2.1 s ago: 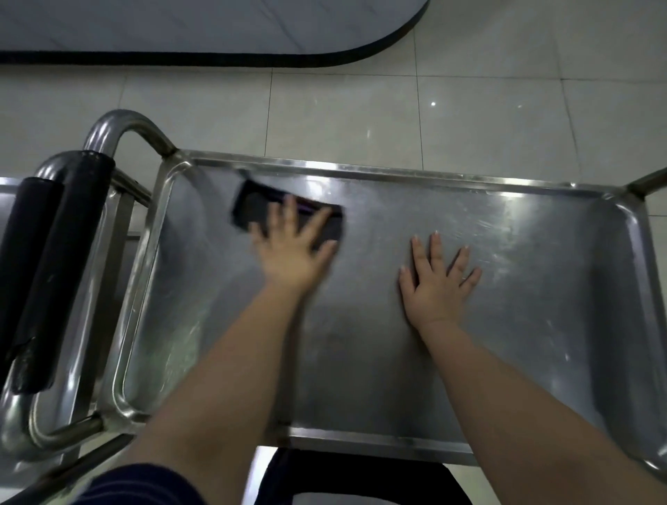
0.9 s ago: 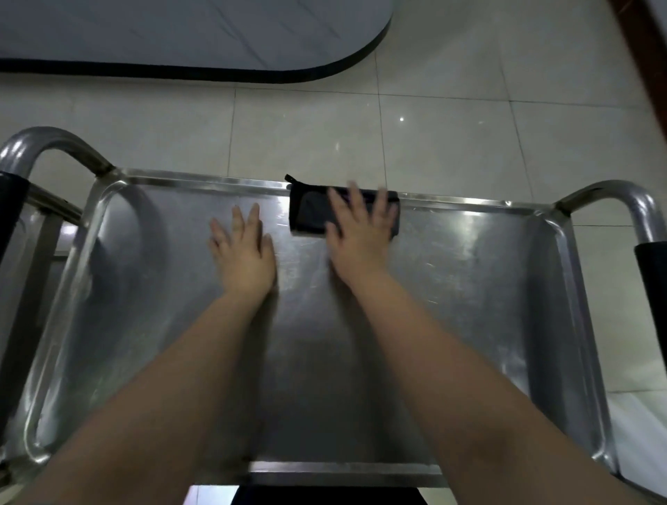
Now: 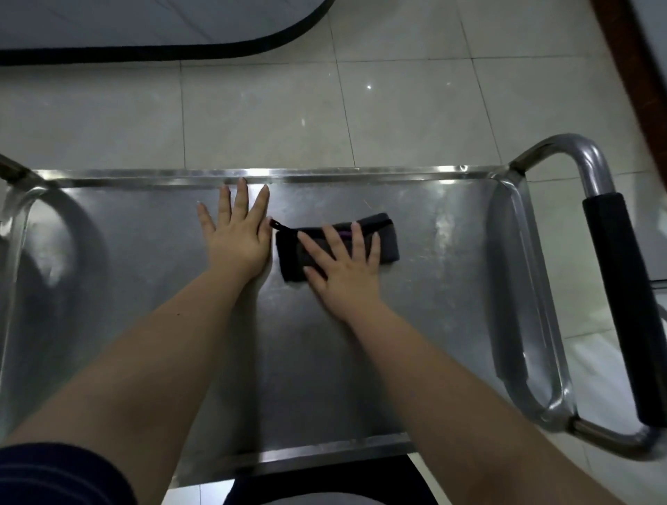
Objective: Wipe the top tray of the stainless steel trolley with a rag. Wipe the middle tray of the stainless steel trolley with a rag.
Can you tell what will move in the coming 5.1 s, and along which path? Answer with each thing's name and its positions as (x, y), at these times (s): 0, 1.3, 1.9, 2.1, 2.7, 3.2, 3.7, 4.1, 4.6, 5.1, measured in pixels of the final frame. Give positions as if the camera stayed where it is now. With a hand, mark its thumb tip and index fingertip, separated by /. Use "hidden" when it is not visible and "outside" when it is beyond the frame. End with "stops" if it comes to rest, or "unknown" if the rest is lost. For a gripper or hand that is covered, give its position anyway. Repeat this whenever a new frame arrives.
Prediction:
dark gray folded rag: (338, 248) (333, 416) (379, 412) (274, 417) (172, 395) (275, 416) (59, 450) (219, 422) (215, 430) outside
left hand: (266, 218)/(260, 190) (289, 289)/(288, 256) (263, 319)/(272, 282) (230, 336)/(236, 301) (199, 384)/(202, 343) (292, 429)/(305, 389) (103, 427)/(106, 381) (232, 420)/(226, 371) (207, 434)/(212, 382) outside
right hand: (320, 270)/(321, 235) (301, 444)/(296, 401) (346, 433)/(348, 390) (231, 435)/(227, 393) (345, 365)/(357, 332) (343, 366)/(357, 334) (342, 371)/(356, 337) (257, 384)/(260, 355) (237, 433)/(240, 405) outside

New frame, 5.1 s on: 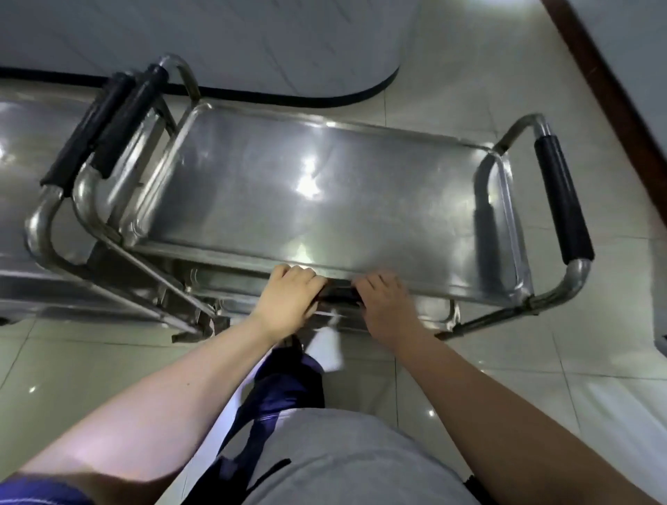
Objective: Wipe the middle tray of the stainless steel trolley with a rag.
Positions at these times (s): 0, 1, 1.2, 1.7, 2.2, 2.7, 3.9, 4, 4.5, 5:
dark gray folded rag: (337, 298) (375, 319) (380, 305) (384, 281) (384, 283) (399, 240) (409, 298) (414, 284) (421, 267) (368, 297)
left hand: (311, 302)/(316, 288) (359, 309)/(351, 305) (365, 297)/(359, 288) (351, 257)/(350, 241) stops
right hand: (370, 311)/(362, 292) (390, 318)/(391, 306) (393, 302)/(392, 291) (371, 270)/(371, 255) (370, 288)/(366, 272) (384, 240)/(384, 227) (397, 292)/(403, 276) (397, 276)/(408, 261) (405, 265)/(414, 251) (349, 297)/(360, 279)

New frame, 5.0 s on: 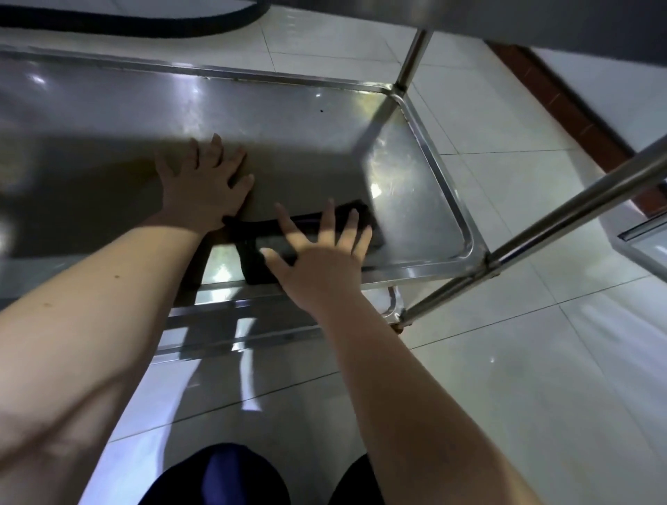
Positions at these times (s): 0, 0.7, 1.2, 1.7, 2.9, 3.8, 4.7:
dark gray folded rag: (306, 245) (301, 248) (275, 187) (249, 182) (238, 123) (313, 136) (337, 182)
left hand: (244, 181)/(238, 149) (221, 166)/(222, 139) (146, 175)/(142, 143) (146, 173)/(143, 141) (150, 175)/(150, 143) (157, 183)/(149, 144) (161, 184)/(150, 145)
right hand: (263, 255)/(278, 210) (258, 252)/(275, 205) (246, 196)/(228, 166) (220, 206)/(199, 176) (200, 119)/(193, 92) (284, 135)/(275, 107) (291, 193)/(284, 157)

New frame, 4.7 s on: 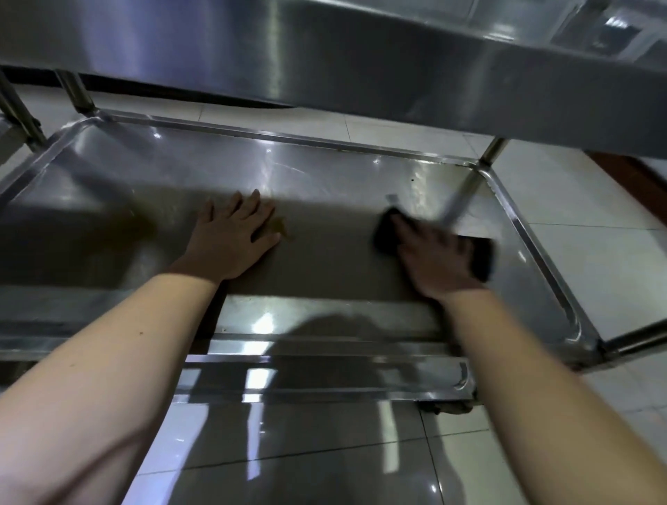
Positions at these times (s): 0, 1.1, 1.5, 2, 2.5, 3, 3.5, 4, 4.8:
dark gray folded rag: (434, 246) (508, 307) (471, 322) (287, 324) (229, 321) (264, 188) (236, 258) (270, 174) (266, 184)
left hand: (274, 231)/(269, 198) (275, 241)/(270, 211) (274, 244)/(275, 216) (248, 220)/(249, 197) (287, 285)/(273, 250) (304, 170)/(295, 156) (281, 264)/(281, 222) (315, 181)/(309, 161) (310, 187)/(305, 167)
right hand: (387, 251)/(384, 218) (466, 308)/(462, 268) (453, 330)/(437, 292) (235, 347)/(220, 307) (335, 243)/(337, 218) (330, 234)/(331, 207) stops

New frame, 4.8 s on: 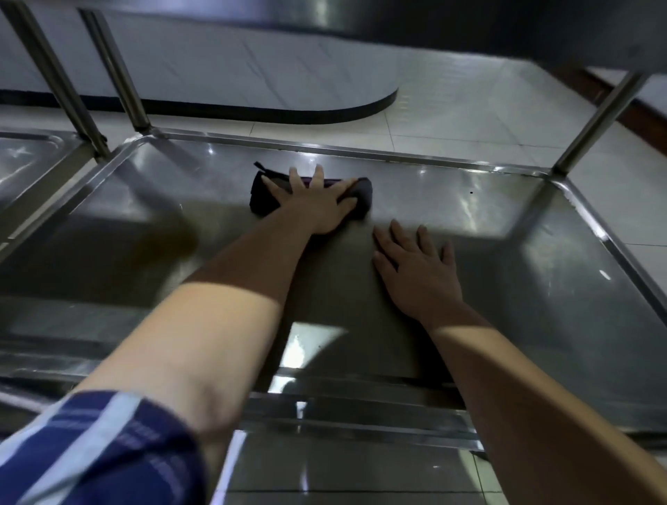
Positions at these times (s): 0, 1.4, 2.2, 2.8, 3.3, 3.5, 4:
dark gray folded rag: (311, 196) (223, 314) (289, 330) (176, 328) (207, 211) (218, 197) (187, 252)
left hand: (357, 199)/(352, 178) (277, 328)/(271, 286) (336, 318)/(323, 275) (238, 314)/(213, 261) (255, 197)/(240, 173) (264, 188)/(258, 168) (239, 229)/(241, 203)
right hand: (377, 252)/(379, 225) (396, 293)/(395, 259) (394, 296)/(393, 262) (276, 255)/(283, 229) (276, 257)/(284, 225) (278, 256)/(283, 224) (275, 264)/(282, 232)

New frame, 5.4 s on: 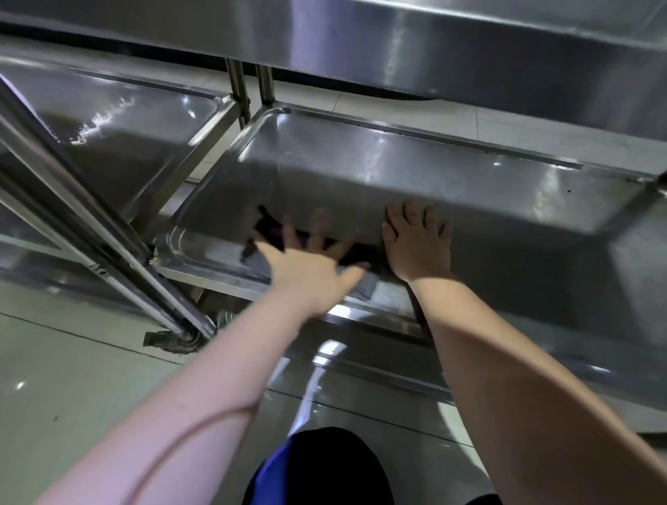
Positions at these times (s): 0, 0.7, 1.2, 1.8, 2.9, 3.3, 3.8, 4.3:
dark gray folded rag: (312, 260) (310, 273) (228, 264) (284, 167) (248, 239) (277, 179) (232, 240) (222, 254)
left hand: (368, 267)/(358, 234) (356, 278)/(352, 243) (279, 258)/(274, 224) (326, 161)/(318, 144) (289, 233)/(291, 204) (317, 171)/(312, 152) (275, 241)/(277, 212) (268, 254)/(270, 223)
right hand: (388, 225)/(393, 204) (389, 228)/(395, 207) (345, 205)/(350, 182) (338, 210)/(346, 184) (337, 209)/(346, 184) (337, 208)/(347, 184) (337, 209)/(345, 187) (417, 265)/(418, 236)

